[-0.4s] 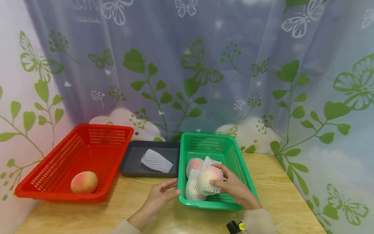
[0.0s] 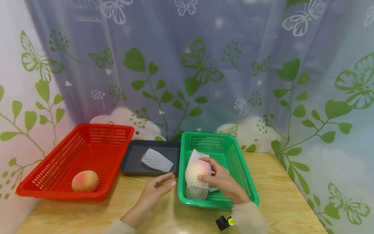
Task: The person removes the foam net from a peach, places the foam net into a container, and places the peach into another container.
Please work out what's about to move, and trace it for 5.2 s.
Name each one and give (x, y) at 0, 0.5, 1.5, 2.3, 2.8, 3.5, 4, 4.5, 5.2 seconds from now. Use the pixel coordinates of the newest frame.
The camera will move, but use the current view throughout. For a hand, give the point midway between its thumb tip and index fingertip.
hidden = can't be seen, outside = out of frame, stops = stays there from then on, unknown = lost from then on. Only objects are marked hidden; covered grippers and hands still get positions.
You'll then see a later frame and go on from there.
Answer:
pink and yellow peach: (198, 172) (180, 172) (151, 186) (153, 190) (151, 185) (153, 182) stops
white foam net: (198, 170) (179, 170) (151, 184) (155, 188) (154, 183) stops
left hand: (175, 174) (162, 169) (146, 178) (148, 177) (148, 173) (149, 170) (148, 169) (146, 169) (145, 171)
right hand: (198, 164) (181, 164) (152, 179) (159, 181) (161, 181) stops

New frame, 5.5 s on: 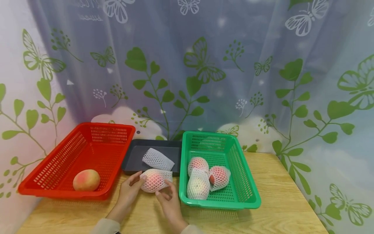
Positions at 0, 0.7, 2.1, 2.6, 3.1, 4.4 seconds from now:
left hand: (147, 171) (146, 170) (123, 159) (110, 163) (114, 161) (148, 164)
right hand: (162, 182) (159, 184) (198, 166) (205, 168) (204, 166) (159, 167)

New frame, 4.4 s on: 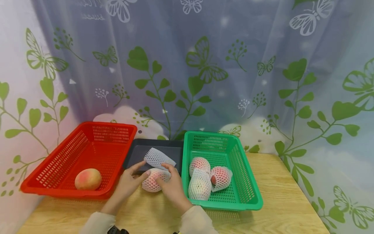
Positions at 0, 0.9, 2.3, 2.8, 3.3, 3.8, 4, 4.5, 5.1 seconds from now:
pink and yellow peach: (153, 180) (155, 182) (156, 185) (152, 183) (153, 177) (160, 169) (164, 168) (169, 167) (169, 167)
white foam net: (157, 179) (157, 182) (157, 185) (153, 183) (154, 177) (161, 169) (165, 168) (171, 167) (171, 167)
left hand: (150, 164) (153, 172) (152, 176) (148, 173) (149, 167) (155, 162) (155, 161) (153, 160) (156, 164)
right hand: (161, 167) (161, 176) (160, 180) (155, 175) (156, 169) (163, 163) (167, 161) (174, 160) (174, 160)

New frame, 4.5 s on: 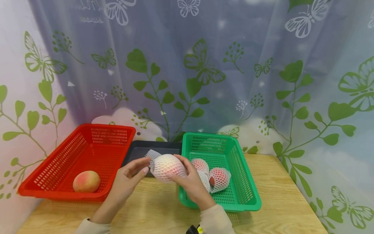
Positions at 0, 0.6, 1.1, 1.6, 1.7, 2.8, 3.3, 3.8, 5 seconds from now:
pink and yellow peach: (168, 168) (168, 168) (167, 170) (166, 172) (165, 172) (159, 176) (157, 176) (154, 175) (85, 163)
white foam net: (169, 168) (169, 168) (169, 170) (168, 172) (168, 172) (165, 176) (165, 176) (165, 175) (156, 151)
left hand: (151, 161) (154, 165) (156, 167) (155, 166) (155, 168) (156, 172) (155, 172) (154, 171) (89, 158)
right hand: (172, 161) (172, 162) (171, 162) (171, 164) (170, 165) (170, 169) (172, 166) (175, 165) (170, 147)

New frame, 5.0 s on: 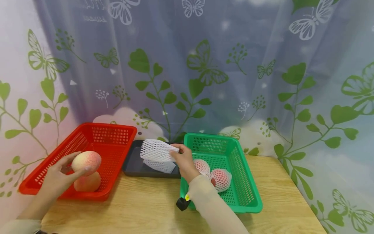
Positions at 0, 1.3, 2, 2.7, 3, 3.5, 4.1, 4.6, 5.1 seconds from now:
pink and yellow peach: (87, 162) (66, 174) (67, 178) stops
white foam net: (158, 151) (153, 161) (148, 163) stops
left hand: (91, 158) (74, 167) (76, 170) (77, 171) (77, 171) (77, 167) (103, 151) (139, 153) (164, 165)
right hand: (171, 147) (165, 155) (161, 160) (160, 160) (160, 159) (158, 155) (167, 144) (185, 148) (199, 161)

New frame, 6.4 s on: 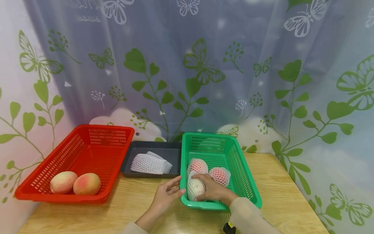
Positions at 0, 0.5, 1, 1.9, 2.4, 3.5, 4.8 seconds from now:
pale peach in foam net: (196, 187) (196, 187) (197, 186) (201, 178) (192, 176) (155, 187) (149, 188)
left hand: (183, 179) (183, 179) (183, 179) (179, 179) (170, 174) (150, 178) (144, 185)
right hand: (192, 185) (193, 185) (195, 182) (197, 171) (189, 169) (154, 181) (153, 178)

